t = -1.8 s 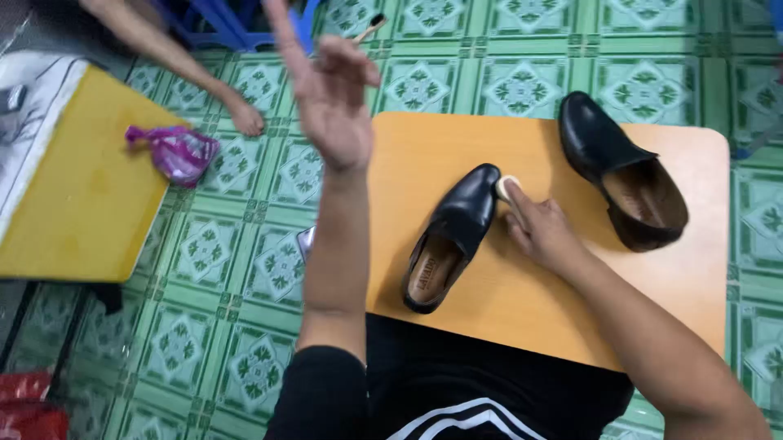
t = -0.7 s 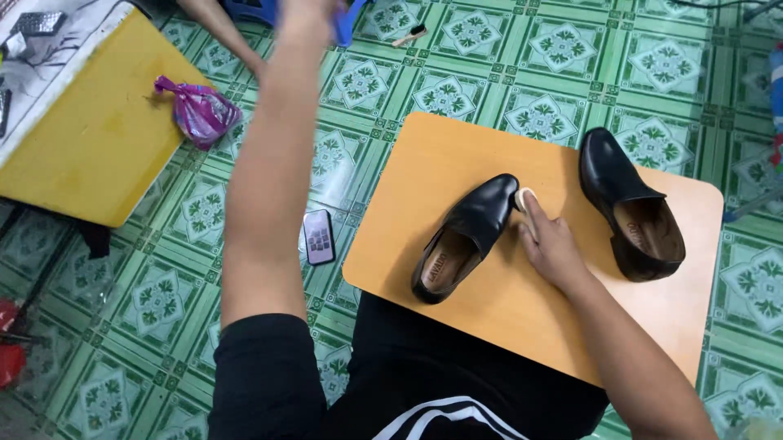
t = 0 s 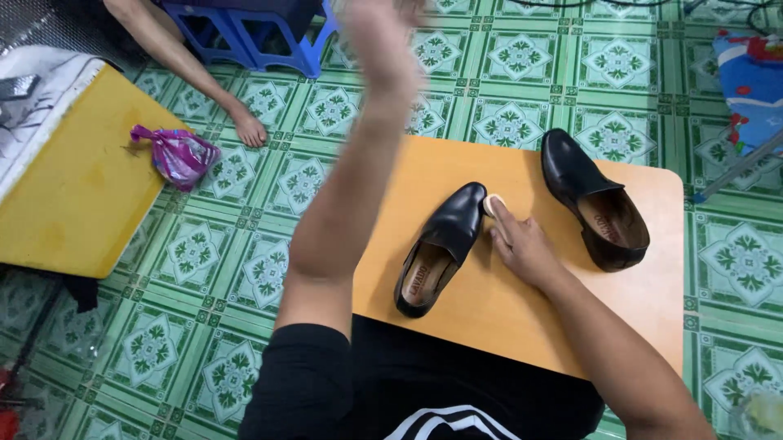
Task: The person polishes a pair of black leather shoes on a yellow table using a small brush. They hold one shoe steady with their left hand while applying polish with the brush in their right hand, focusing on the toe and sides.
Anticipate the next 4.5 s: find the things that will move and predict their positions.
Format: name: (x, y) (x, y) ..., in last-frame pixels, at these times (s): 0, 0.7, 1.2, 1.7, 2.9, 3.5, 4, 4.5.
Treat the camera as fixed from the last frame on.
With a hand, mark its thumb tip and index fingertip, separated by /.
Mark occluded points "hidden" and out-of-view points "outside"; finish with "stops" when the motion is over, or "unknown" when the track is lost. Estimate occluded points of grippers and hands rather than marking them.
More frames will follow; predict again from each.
small wooden shoe brush: (497, 214) (496, 212) (484, 227) (491, 221) (494, 218) (494, 218) (496, 221) (498, 227)
left hand: (397, 3)/outside (483, 161)/(492, 160) (488, 172)/(491, 178) stops
right hand: (494, 234)/(493, 200) (501, 231)/(495, 198) (491, 244)/(476, 220) (497, 239)/(485, 212) stops

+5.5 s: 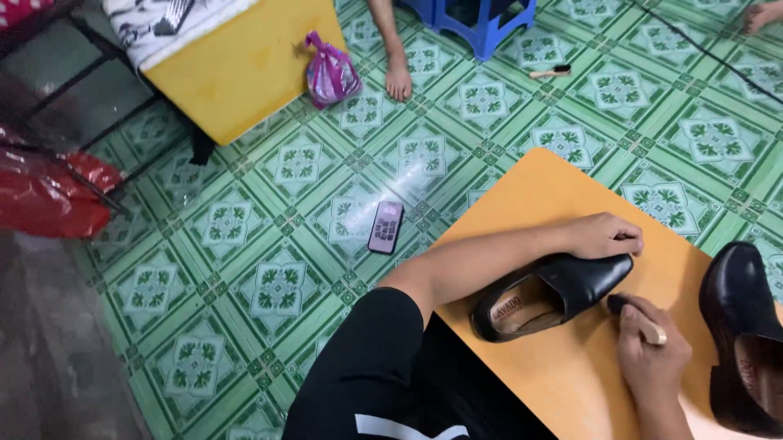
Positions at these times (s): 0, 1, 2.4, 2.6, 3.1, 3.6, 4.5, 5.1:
small wooden shoe brush: (636, 318) (629, 306) (610, 303) (624, 296) (626, 309) (660, 297) (635, 297) (635, 293)
left hand: (639, 245)/(635, 256) (648, 256)/(632, 266) (651, 255)/(621, 253) (646, 261)/(613, 252) (654, 254)/(625, 254) (656, 251)/(621, 249) (647, 242)/(614, 245) (646, 245)/(619, 251)
right hand: (630, 309)/(623, 299) (620, 306)/(623, 301) (603, 305)/(614, 301) (618, 302)/(626, 303) (620, 318)/(625, 312) (651, 301)/(659, 293) (639, 318)/(627, 291) (634, 312)/(625, 291)

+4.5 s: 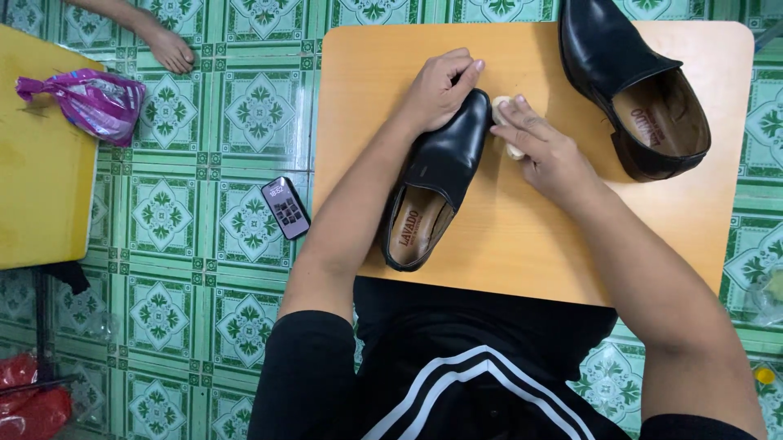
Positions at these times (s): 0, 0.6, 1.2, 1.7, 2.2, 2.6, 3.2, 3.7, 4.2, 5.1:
small wooden shoe brush: (507, 126) (504, 122) (524, 122) (523, 124) (495, 134) (480, 154) (487, 144) (498, 140) (494, 157) (480, 191)
left hand: (479, 63)/(457, 88) (484, 64)/(467, 89) outside (503, 66)/(502, 61) (498, 72)/(493, 92) (496, 80)/(493, 102) (501, 75)/(496, 97) (498, 72)/(490, 93) (501, 69)/(472, 98) (499, 71)/(495, 93)
right hand: (524, 141)/(495, 128) (516, 140)/(494, 129) (523, 126)/(520, 111) (522, 125)/(516, 113) (491, 149)/(484, 131) (483, 170)/(464, 152) (485, 161)/(473, 148) (494, 155)/(490, 139) (501, 170)/(483, 159) (478, 202)/(462, 190)

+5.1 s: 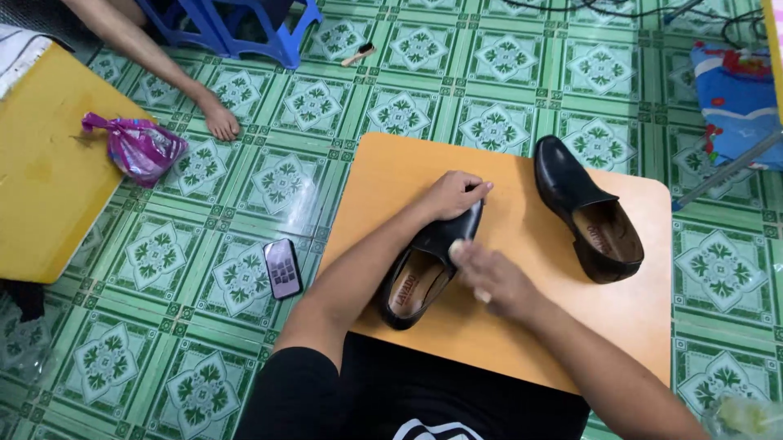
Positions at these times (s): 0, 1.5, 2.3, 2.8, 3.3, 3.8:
small wooden shoe brush: (469, 268) (466, 272) (465, 280) (479, 242) (479, 246) (492, 241)
right hand: (466, 277)/(454, 264) (464, 290)/(450, 274) (464, 306)/(453, 290) (483, 256)/(469, 242) (477, 258)/(471, 243) (487, 249)/(492, 237)

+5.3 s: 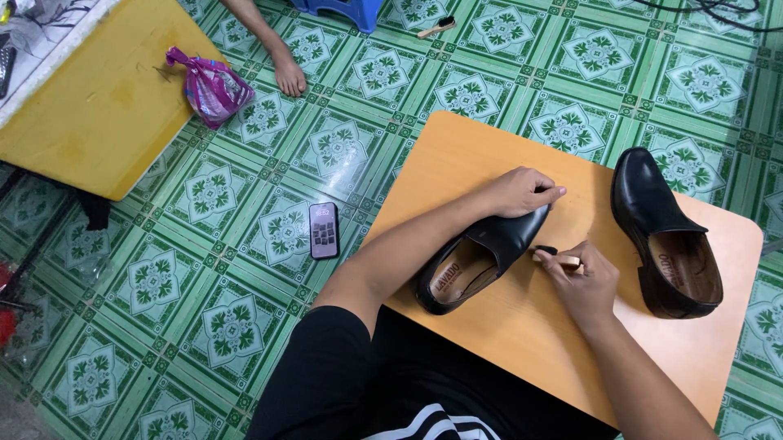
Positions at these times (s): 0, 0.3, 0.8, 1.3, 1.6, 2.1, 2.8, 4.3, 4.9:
small wooden shoe brush: (555, 257) (558, 259) (556, 260) (556, 261) (555, 261) (544, 246) (539, 247) (484, 244) (582, 245)
left hand: (563, 193)/(552, 210) (563, 193)/(552, 210) (564, 193)/(552, 211) (562, 193)/(552, 211) (564, 193)/(553, 211) (564, 194)/(553, 212) (562, 194)/(551, 211) (554, 215)/(540, 213) (560, 199)/(552, 206)
right hand: (539, 251)/(558, 260) (550, 249)/(571, 248) (556, 247)/(561, 255) (556, 247)/(560, 256) (557, 249)/(559, 256) (543, 252)/(547, 239) (543, 256)/(550, 240) (492, 255)/(484, 235) (584, 250)/(582, 239)

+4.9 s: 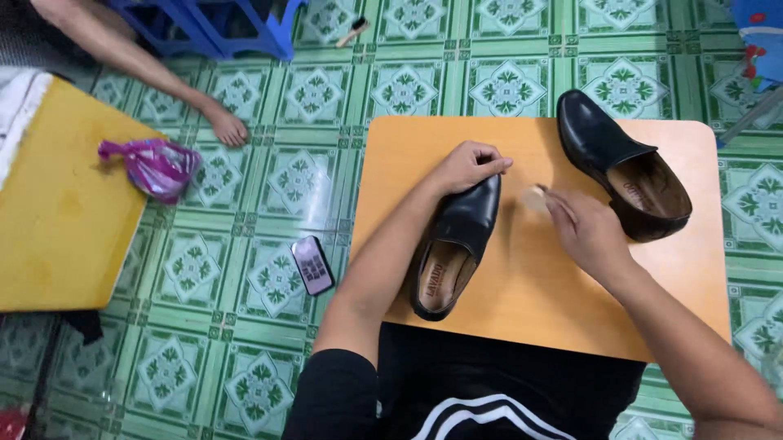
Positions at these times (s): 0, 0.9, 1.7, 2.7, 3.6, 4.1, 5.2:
small wooden shoe brush: (544, 202) (547, 228) (547, 228) (548, 227) (538, 211) (551, 207) (509, 199)
right hand: (548, 205)/(543, 196) outside/(427, 439) (478, 424)/(445, 422) (524, 230)/(554, 219) (528, 225)/(549, 181) (542, 210)/(554, 194) (502, 219)/(503, 208)

